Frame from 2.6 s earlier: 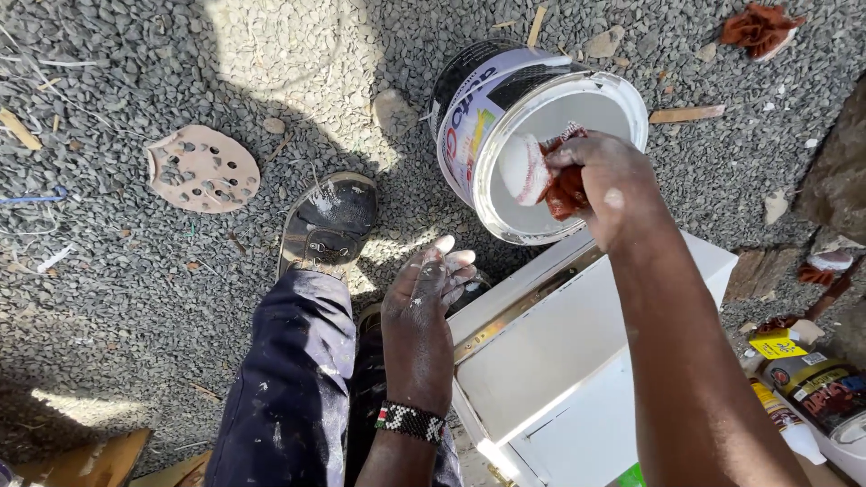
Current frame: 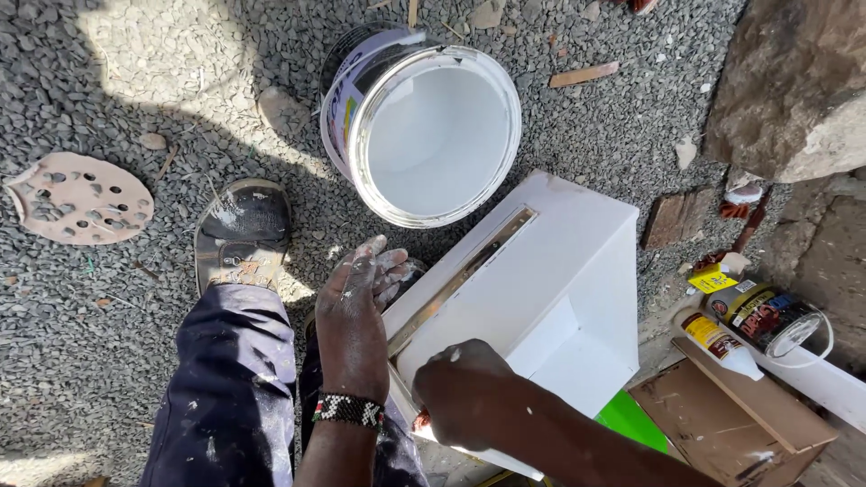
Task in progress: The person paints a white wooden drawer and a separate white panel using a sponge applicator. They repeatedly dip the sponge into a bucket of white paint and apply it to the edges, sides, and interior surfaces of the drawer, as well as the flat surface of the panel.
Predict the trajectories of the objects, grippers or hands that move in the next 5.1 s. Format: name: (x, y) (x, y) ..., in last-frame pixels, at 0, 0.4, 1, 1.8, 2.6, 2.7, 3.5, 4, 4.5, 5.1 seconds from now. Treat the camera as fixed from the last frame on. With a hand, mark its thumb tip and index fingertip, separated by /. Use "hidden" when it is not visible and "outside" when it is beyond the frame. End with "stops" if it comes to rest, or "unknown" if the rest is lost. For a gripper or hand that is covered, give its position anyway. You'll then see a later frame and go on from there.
orange cloth-wrapped sponge applicator: (422, 423) (548, 188) (464, 230) (490, 207) (439, 376) (468, 356) (476, 403) (462, 439) (440, 451) (450, 304)
left hand: (366, 253)/(387, 238) (379, 263)/(401, 250) (353, 261)/(369, 247) (373, 252)/(391, 243) (389, 259)/(405, 242) (391, 261)/(407, 243) (391, 255)/(395, 248) (294, 292)/(314, 276) (338, 247)/(348, 241) (324, 297)/(329, 279)
right hand: (459, 409)/(462, 421) (555, 195)/(560, 197) (494, 232)/(475, 217) (483, 199)/(496, 196) (436, 387)/(441, 387) (469, 363)/(459, 348) (482, 395)/(472, 382) (471, 437)/(489, 432) (449, 460)/(466, 453) (467, 309)/(466, 282)

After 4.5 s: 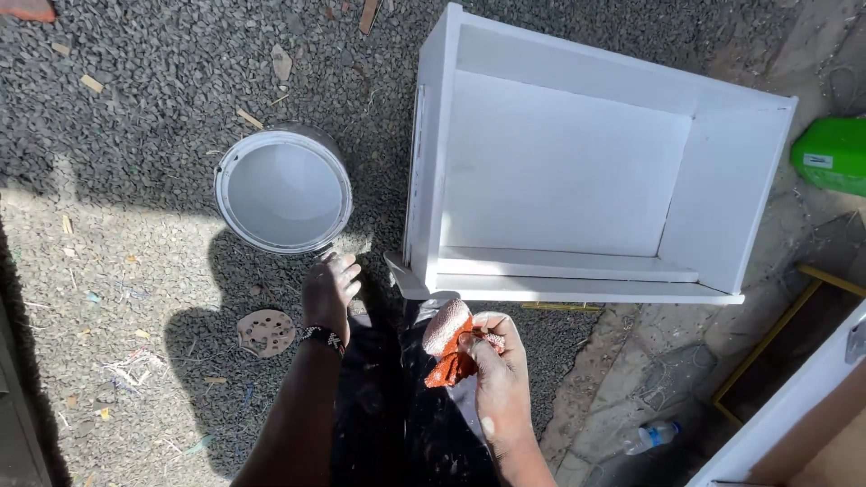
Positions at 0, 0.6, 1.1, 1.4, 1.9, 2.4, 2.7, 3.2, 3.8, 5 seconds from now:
orange cloth-wrapped sponge applicator: (453, 341) (364, 258) (310, 173) (316, 172) (314, 197) (297, 228) (502, 138) (452, 94) (440, 89) (434, 239)
left hand: (336, 267)/(350, 255) (331, 302)/(339, 288) (332, 288)/(339, 266) (333, 300)/(336, 278) (336, 296)/(341, 278) (349, 286)/(359, 266) (426, 253)/(453, 232) (455, 199)/(469, 191) (420, 154)/(439, 158) (401, 160)/(418, 172)
right hand: (471, 342)/(476, 331) (373, 253)/(369, 235) (316, 174)/(310, 173) (318, 174)/(314, 175) (317, 183)/(316, 182) (300, 206)/(307, 215) (507, 153)/(505, 153) (460, 106)/(450, 94) (459, 99)/(444, 92) (435, 219)/(436, 233)

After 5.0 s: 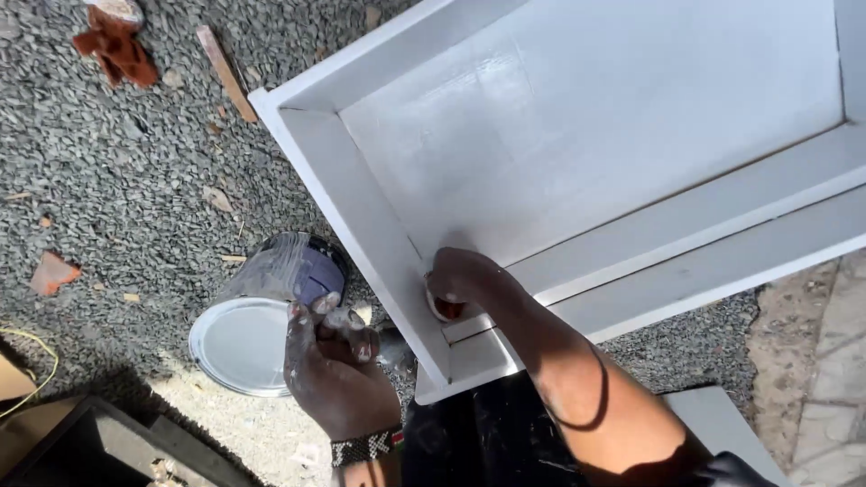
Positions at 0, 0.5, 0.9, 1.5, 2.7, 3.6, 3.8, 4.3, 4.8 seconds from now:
orange cloth-wrapped sponge applicator: (444, 303) (439, 291) (448, 355) (477, 341) (291, 288) (297, 357) (326, 380) (486, 339) (464, 341)
left hand: (294, 317)/(333, 303) (300, 340)/(340, 328) (296, 358)/(325, 342) (304, 400)/(322, 384) (330, 423)/(336, 411) (327, 441)/(332, 421) (311, 441)/(328, 425) (311, 395)/(344, 408) (318, 360)/(344, 352)
right hand: (435, 277)/(442, 295) (430, 263)/(435, 270) (468, 352)/(455, 377) (477, 335)/(474, 344) (294, 292)/(290, 278) (284, 342)/(287, 348) (310, 363)/(317, 370) (489, 334)/(465, 339) (471, 326)/(464, 309)

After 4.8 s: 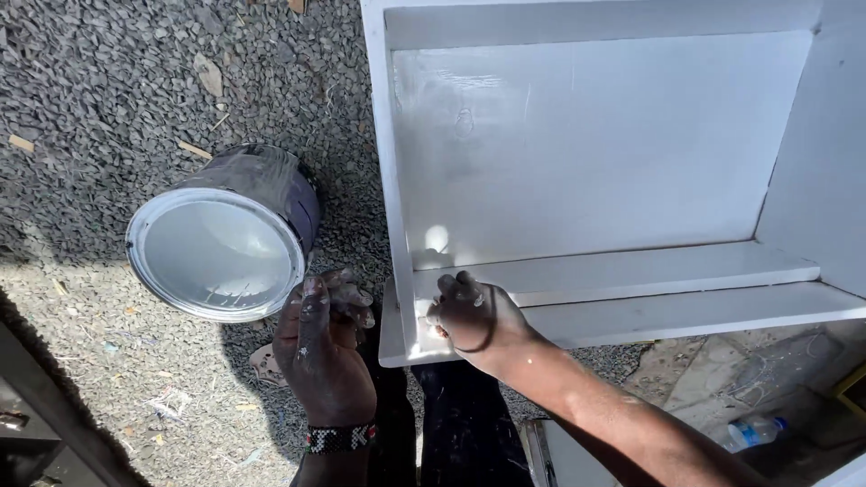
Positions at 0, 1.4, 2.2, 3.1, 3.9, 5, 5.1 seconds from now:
orange cloth-wrapped sponge applicator: (437, 319) (428, 329) (450, 297) (716, 314) (479, 335) (689, 391) (754, 409)
white wooden drawer with gold handle: (602, 162) (602, 162) (602, 162) (602, 162) (602, 162) (639, 172) (673, 185)
left hand: (314, 289)/(341, 290) (317, 273)/(343, 259) (412, 242)/(431, 237) (499, 262)/(520, 283) (322, 289)/(355, 314) (531, 455)/(536, 458) outside
right hand: (448, 307)/(446, 289) (448, 319)/(438, 329) (437, 311)/(444, 302) (691, 318)/(692, 320) (491, 336)/(498, 316) (718, 404)/(688, 378) (804, 428)/(749, 383)

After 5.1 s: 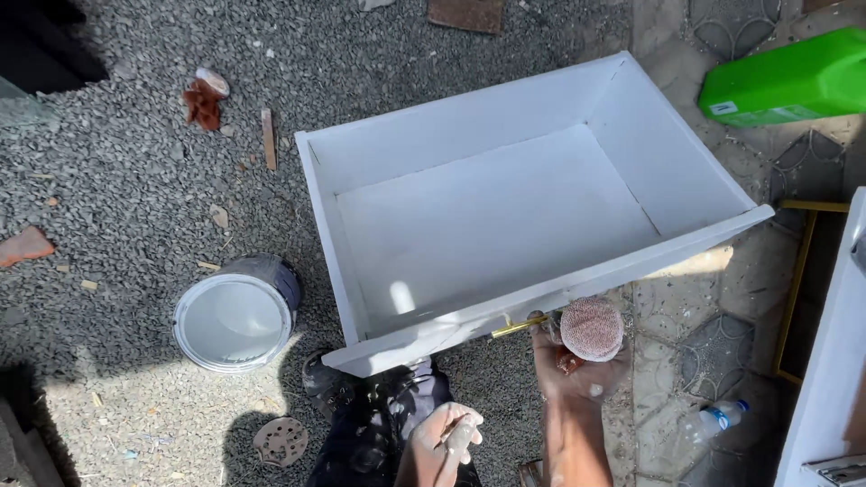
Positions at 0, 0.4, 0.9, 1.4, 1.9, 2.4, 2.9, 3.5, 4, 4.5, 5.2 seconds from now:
orange cloth-wrapped sponge applicator: (590, 333) (564, 120) (544, 121) (463, 256) (436, 157) (405, 143) (421, 174) (288, 363) (265, 288) (286, 321) (569, 327)
white wooden drawer with gold handle: (514, 216) (530, 184) (542, 164) (511, 179) (506, 165) (518, 143) (510, 158) (479, 200) stops
open bucket of white paint: (238, 315) (238, 315) (238, 315) (238, 315) (238, 315) (238, 315) (238, 315) (238, 315) (237, 308) (258, 341) (514, 320)
left hand: (470, 418)/(481, 425) (464, 367)/(481, 363) (356, 352)/(379, 347) (298, 365)/(325, 366) (311, 351)/(349, 353) (340, 332)/(353, 319) (338, 354)/(364, 338) (226, 388)/(243, 388) (214, 345)/(227, 339) (213, 393)/(239, 375) (473, 339)/(458, 340)
right hand: (616, 334)/(584, 318) (592, 122)/(577, 140) (571, 118)/(574, 115) (489, 232)/(483, 198) (454, 153)/(461, 139) (428, 126)/(423, 114) (443, 150)/(437, 147) (310, 346)/(288, 329) (268, 297)/(279, 284) (292, 327)/(303, 309) (577, 332)/(585, 327)

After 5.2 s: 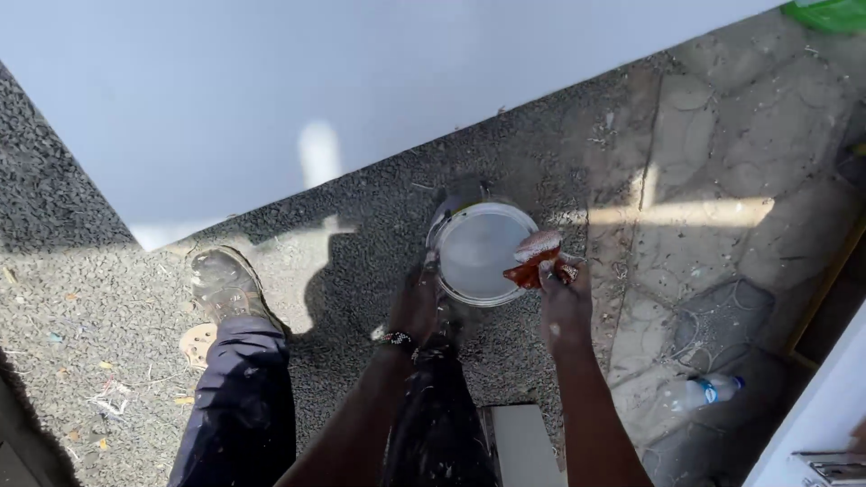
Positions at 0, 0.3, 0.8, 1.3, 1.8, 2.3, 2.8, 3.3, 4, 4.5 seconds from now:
orange cloth-wrapped sponge applicator: (537, 257) (582, 250) (529, 218) (529, 215) (533, 239) (531, 248) (577, 226) (641, 13) outside outside
white wooden drawer with gold handle: (338, 74) (338, 74) (338, 74) (338, 74) (338, 74) (338, 74) (338, 74) (338, 74) outside outside
open bucket of white paint: (483, 248) (534, 223) stops
left hand: (437, 265)/(423, 265) (482, 301)/(487, 292) (483, 296)/(490, 299) (476, 283)/(483, 286) (471, 286)/(481, 289) (471, 289)/(481, 290) (467, 293)/(473, 305) outside outside outside
right hand: (545, 264)/(557, 260) (589, 256)/(597, 255) (528, 224)/(535, 218) (520, 221)/(523, 220) (546, 239)/(544, 236) (534, 220)/(528, 230) (607, 224)/(575, 218) (664, 22)/(678, 3) outside outside

